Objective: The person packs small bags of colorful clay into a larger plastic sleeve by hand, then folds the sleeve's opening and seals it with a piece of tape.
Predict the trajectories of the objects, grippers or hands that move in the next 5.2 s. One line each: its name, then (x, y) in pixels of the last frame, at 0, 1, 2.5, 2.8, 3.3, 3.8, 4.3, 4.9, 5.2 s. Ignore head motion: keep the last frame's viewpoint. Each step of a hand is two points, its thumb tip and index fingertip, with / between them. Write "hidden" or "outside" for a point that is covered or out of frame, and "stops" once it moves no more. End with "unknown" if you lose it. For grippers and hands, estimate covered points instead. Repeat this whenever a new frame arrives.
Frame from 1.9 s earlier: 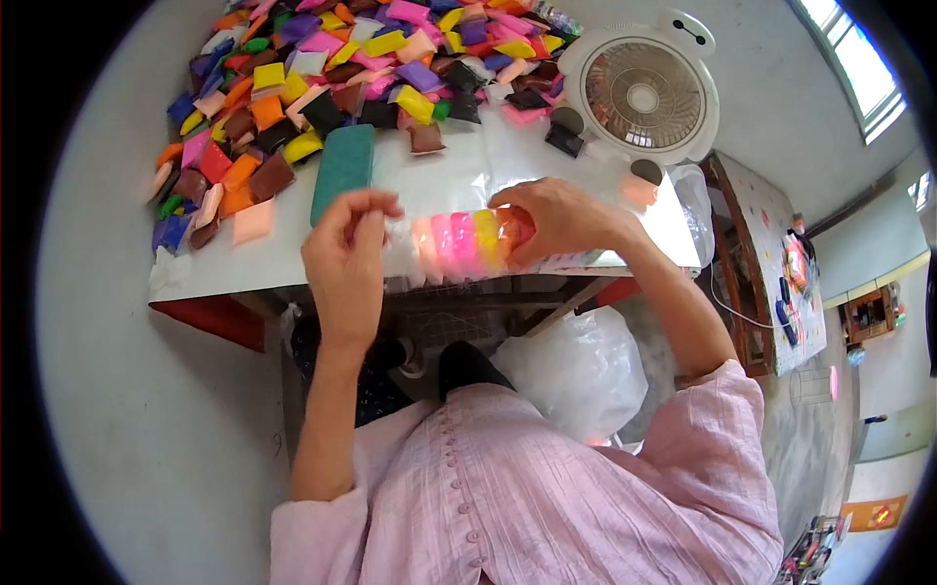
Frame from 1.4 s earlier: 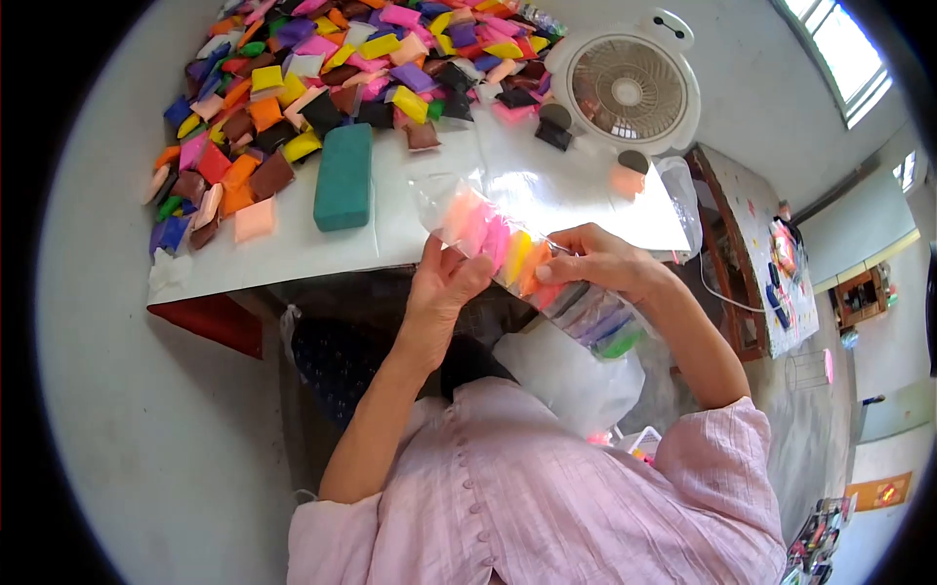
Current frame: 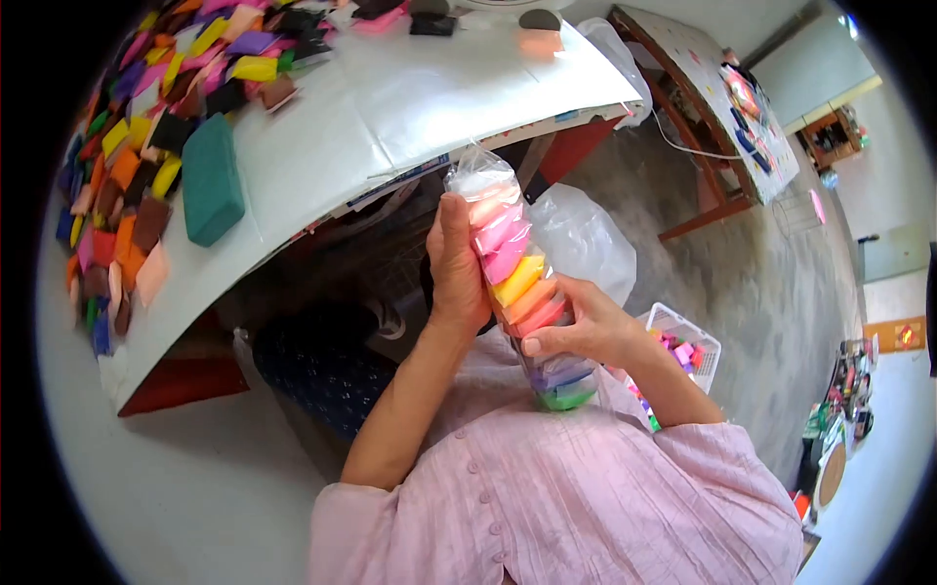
clear plastic sleeve of colorful clay packets: (527, 295) (590, 296) (573, 287) (571, 287) (580, 278) (548, 286) (534, 285) (516, 306) (517, 319)
left hand: (435, 197)/(489, 193) (574, 219)/(582, 227) (548, 243)/(578, 261) (546, 247)/(574, 264) (553, 249)/(556, 229) (523, 261)/(523, 246) (478, 252)/(498, 237) (444, 299)/(437, 280) (458, 341)/(456, 285)
right hand: (521, 349)/(514, 299) (572, 305)/(595, 256) (589, 293)/(593, 274) (578, 297)/(590, 273) (558, 305)/(592, 255) (531, 309)/(553, 263) (522, 305)/(536, 269) (507, 331)/(512, 287) (515, 344)/(506, 307)

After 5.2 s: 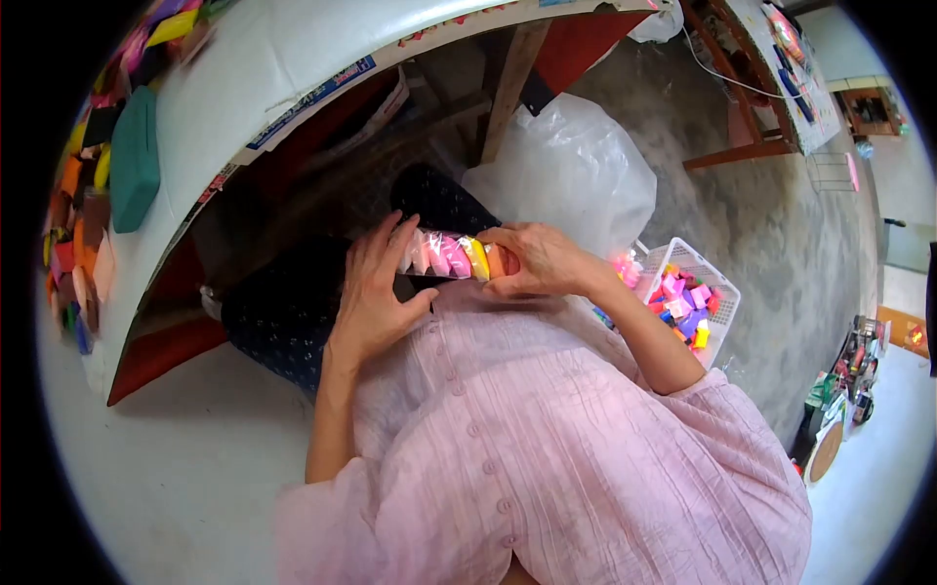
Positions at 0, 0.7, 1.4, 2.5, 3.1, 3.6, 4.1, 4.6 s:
clear plastic sleeve of colorful clay packets: (495, 260) (494, 258) (506, 270) (234, 18) (226, 31) (239, 37) (250, 43) (261, 39)
left hand: (420, 288)/(415, 221) (430, 288)/(425, 230) (467, 282)/(478, 238) (214, 117)/(174, 63) (217, 32)/(225, 42) (247, 20)/(236, 39) (261, 22)/(244, 40) (275, 8)/(249, 30)
right hand: (492, 292)/(486, 243) (536, 302)/(519, 217) (546, 303)/(549, 251) (399, 3)/outside outside outside (276, 10)/outside outside

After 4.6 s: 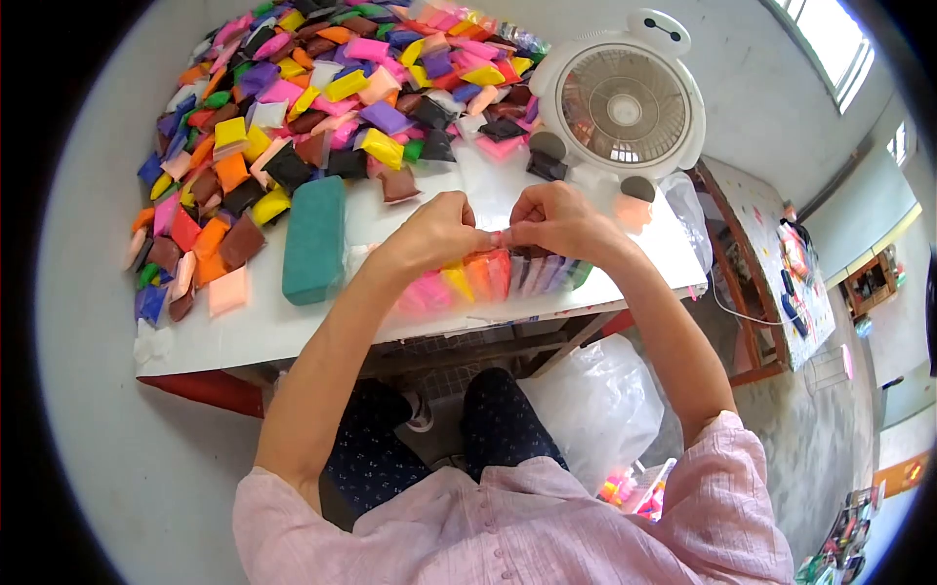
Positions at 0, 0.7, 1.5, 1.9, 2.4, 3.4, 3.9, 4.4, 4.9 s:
left hand: (495, 239)/(466, 236) (490, 239)/(466, 238) (517, 241)/(512, 235) (528, 243)/(520, 232) (517, 242)/(512, 246) (482, 218)/(479, 208) (496, 288)/(473, 240) (488, 293)/(475, 243) (489, 295)/(475, 247)
right hand: (509, 235)/(522, 228) (563, 225)/(563, 214) (555, 240)/(562, 236) (552, 242)/(559, 235) (536, 245)/(541, 230) (620, 209)/(609, 211) (590, 239)/(596, 254) (585, 255)/(594, 258) (584, 251)/(591, 273)

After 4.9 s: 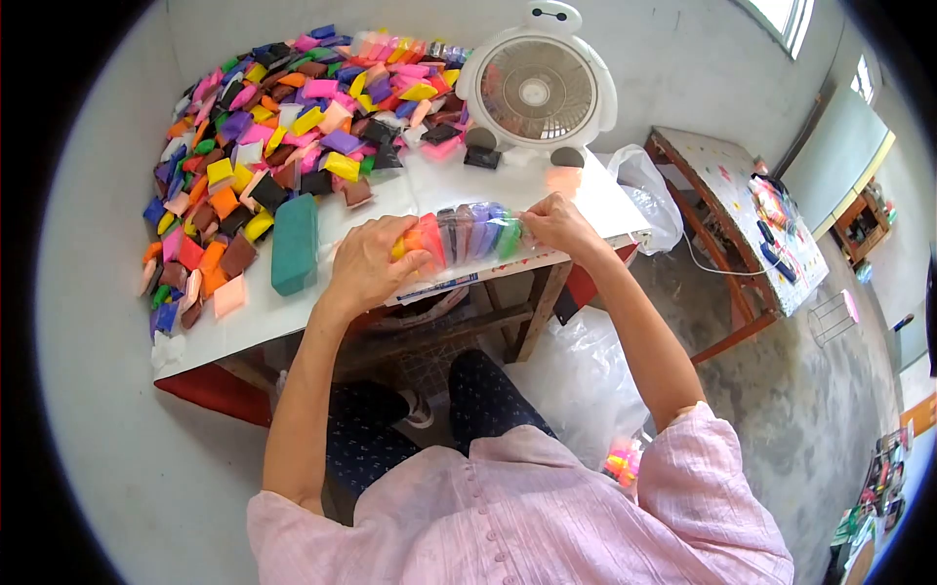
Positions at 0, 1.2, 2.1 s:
clear plastic sleeve of colorful clay packets: (430, 241) (463, 241) (457, 246)
left hand: (425, 256)/(412, 223) (423, 282)/(418, 213) (388, 289)/(375, 231)
right hand: (511, 215)/(525, 234) (576, 214)/(571, 248) (539, 218)/(546, 234)

